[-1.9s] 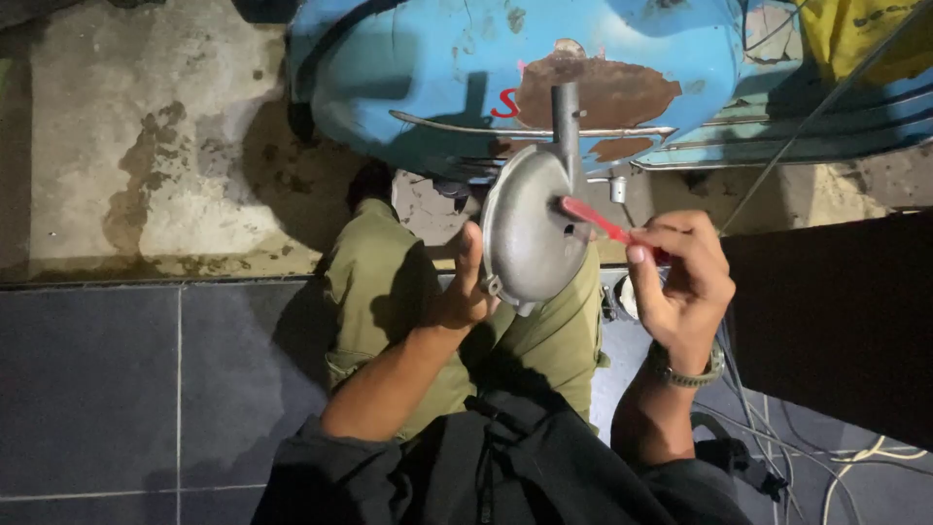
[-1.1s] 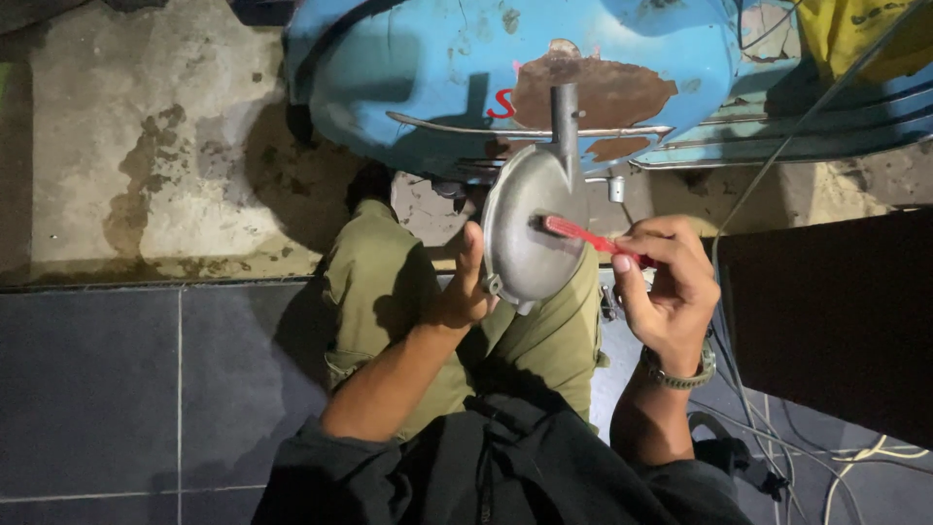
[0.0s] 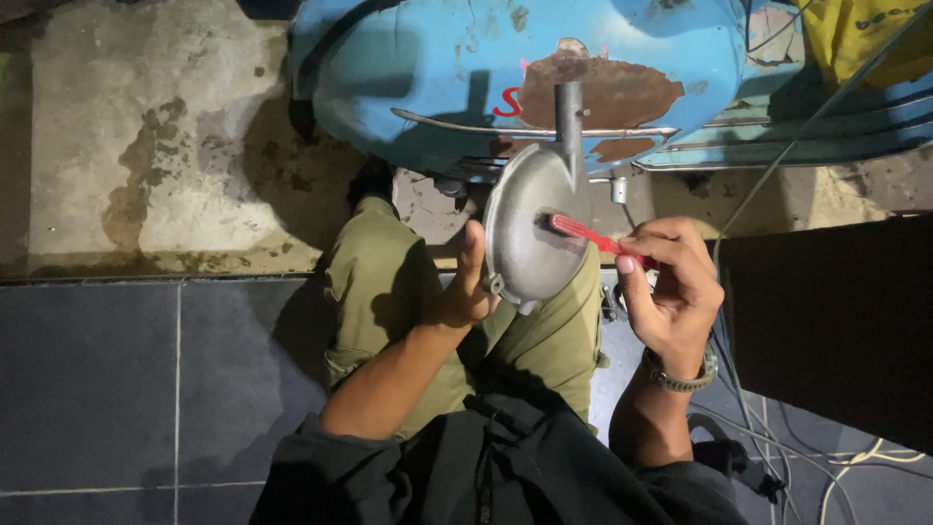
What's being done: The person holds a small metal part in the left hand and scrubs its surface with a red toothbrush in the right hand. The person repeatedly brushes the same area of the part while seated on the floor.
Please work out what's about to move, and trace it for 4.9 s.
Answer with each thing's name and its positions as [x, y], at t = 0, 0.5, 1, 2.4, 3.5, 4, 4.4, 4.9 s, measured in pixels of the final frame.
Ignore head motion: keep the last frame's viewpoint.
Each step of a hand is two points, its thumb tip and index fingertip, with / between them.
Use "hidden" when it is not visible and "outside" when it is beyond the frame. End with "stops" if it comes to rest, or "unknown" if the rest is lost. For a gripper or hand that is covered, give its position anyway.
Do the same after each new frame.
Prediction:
left hand: [505, 273]/[480, 230] [459, 236]/[515, 215] [466, 231]/[513, 207] [499, 260]/[472, 214] [458, 242]/[504, 217] [508, 273]/[480, 233] [510, 275]/[482, 235] [521, 270]/[478, 224]

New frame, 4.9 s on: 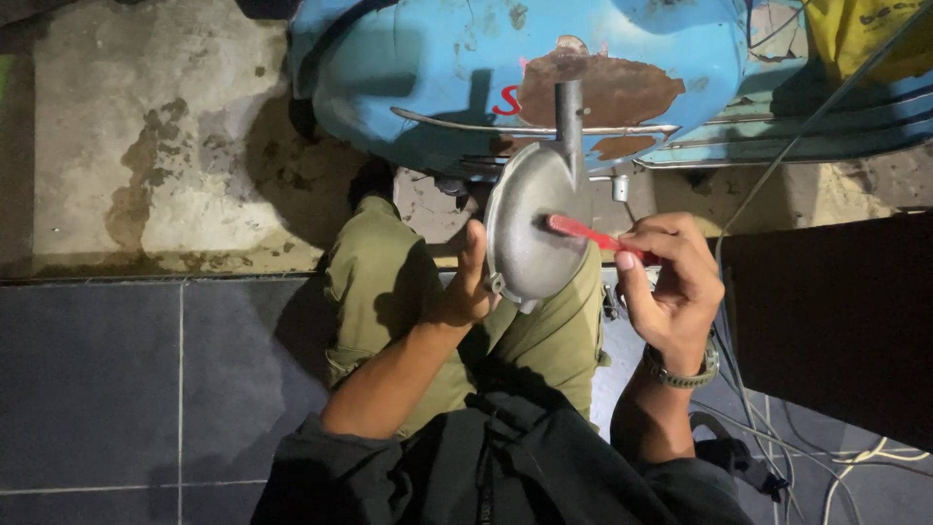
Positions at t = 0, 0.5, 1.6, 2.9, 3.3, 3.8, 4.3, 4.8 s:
left hand: [522, 268]/[478, 221] [485, 265]/[514, 230] [503, 272]/[481, 225] [508, 269]/[478, 229] [508, 263]/[479, 233] [499, 258]/[488, 212] [476, 232]/[529, 206] [470, 230]/[530, 196]

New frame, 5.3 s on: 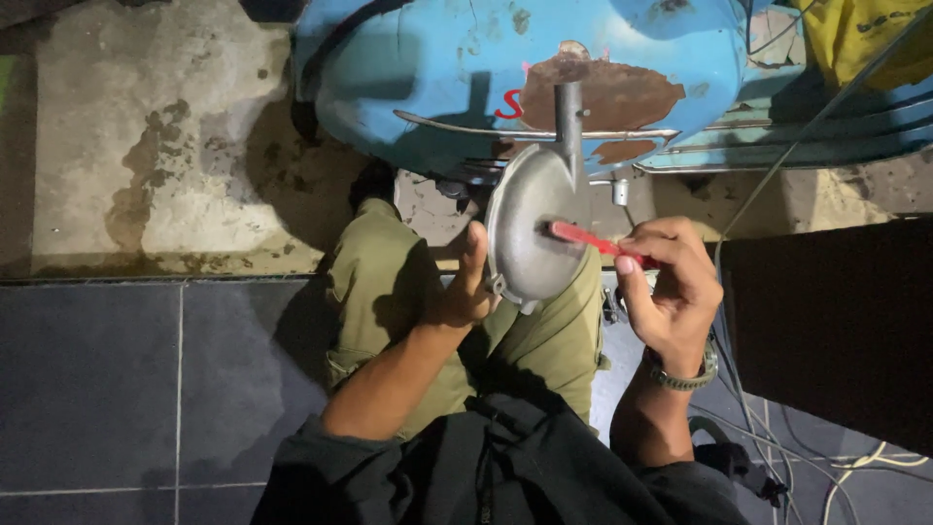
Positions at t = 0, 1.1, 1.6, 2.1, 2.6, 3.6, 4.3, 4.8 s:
left hand: [513, 274]/[480, 232] [495, 257]/[508, 209] [509, 271]/[481, 233] [502, 265]/[492, 216] [482, 243]/[517, 203] [487, 244]/[519, 230] [474, 232]/[529, 200] [488, 263]/[509, 210]

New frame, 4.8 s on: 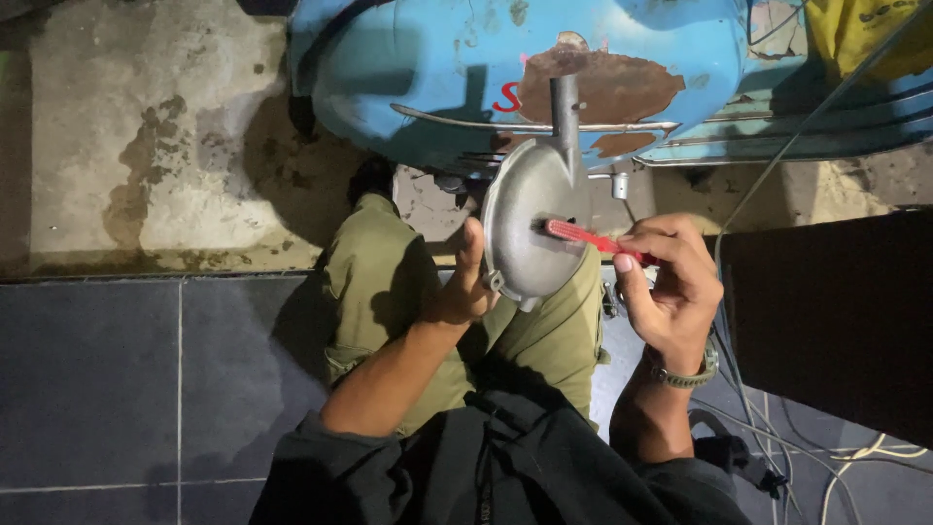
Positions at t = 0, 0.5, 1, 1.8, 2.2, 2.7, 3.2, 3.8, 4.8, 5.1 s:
left hand: [487, 260]/[508, 207] [471, 231]/[517, 203] [503, 273]/[479, 226] [509, 269]/[482, 226] [478, 234]/[522, 203] [487, 262]/[482, 212] [471, 228]/[531, 201] [477, 223]/[533, 188] [483, 242]/[498, 197] [479, 238]/[512, 193]

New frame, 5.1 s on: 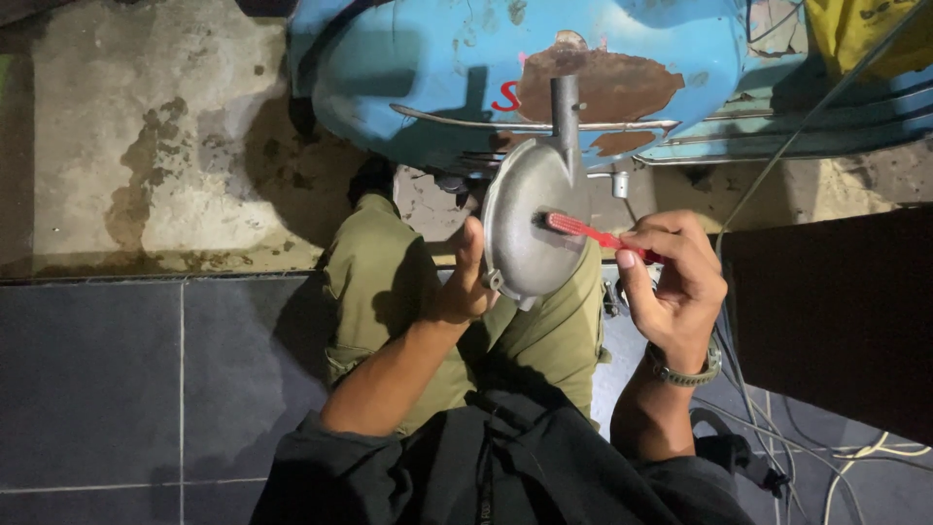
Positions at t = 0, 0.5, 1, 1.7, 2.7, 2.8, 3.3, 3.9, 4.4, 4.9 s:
left hand: [477, 238]/[510, 193] [492, 267]/[498, 209] [461, 229]/[523, 186] [478, 252]/[438, 206] [481, 247]/[451, 214] [472, 250]/[443, 204] [495, 253]/[459, 242] [502, 301]/[445, 212] [496, 258]/[438, 204] [503, 251]/[441, 204]

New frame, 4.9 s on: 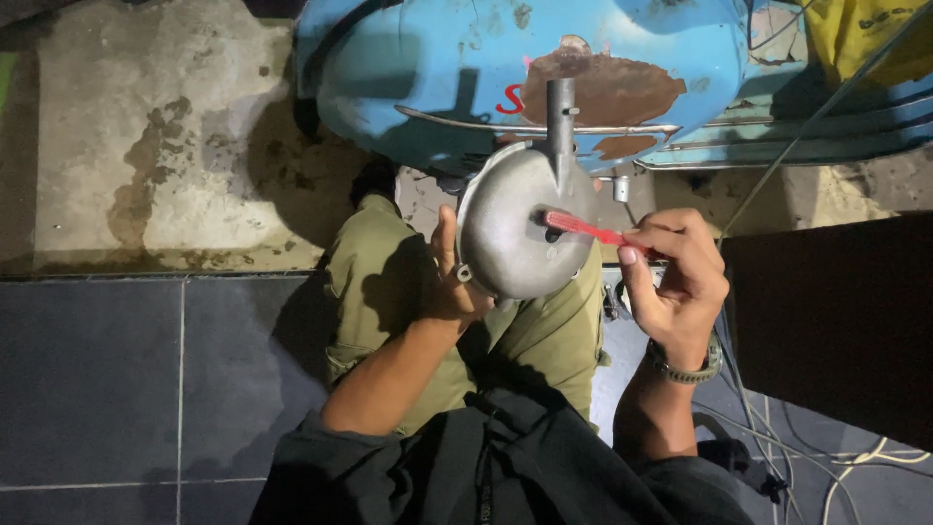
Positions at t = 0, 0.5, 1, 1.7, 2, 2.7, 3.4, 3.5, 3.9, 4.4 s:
round silver metal cover with tube: [528, 217] [531, 218] [531, 218] [532, 218] [531, 241] [538, 211] [552, 177] [550, 181] [559, 200] [567, 213]
red toothbrush: [599, 233] [604, 228] [602, 228] [601, 228] [585, 240] [620, 210] [633, 179] [647, 172] [632, 202] [638, 215]
left hand: [506, 256]/[446, 208] [476, 258]/[455, 217] [473, 254]/[458, 220] [491, 256]/[455, 209] [454, 236]/[503, 229] [467, 199]/[512, 172] [517, 214]/[488, 151] [477, 149]/[538, 153] [523, 231]/[496, 159] [532, 235]/[513, 182]
right hand: [622, 248]/[623, 239] [628, 243]/[628, 234] [627, 242]/[627, 233] [626, 244]/[625, 235] [611, 253]/[607, 246] [647, 220]/[644, 217] [661, 190]/[669, 181] [672, 184]/[682, 177] [651, 215]/[662, 203] [645, 225]/[658, 215]

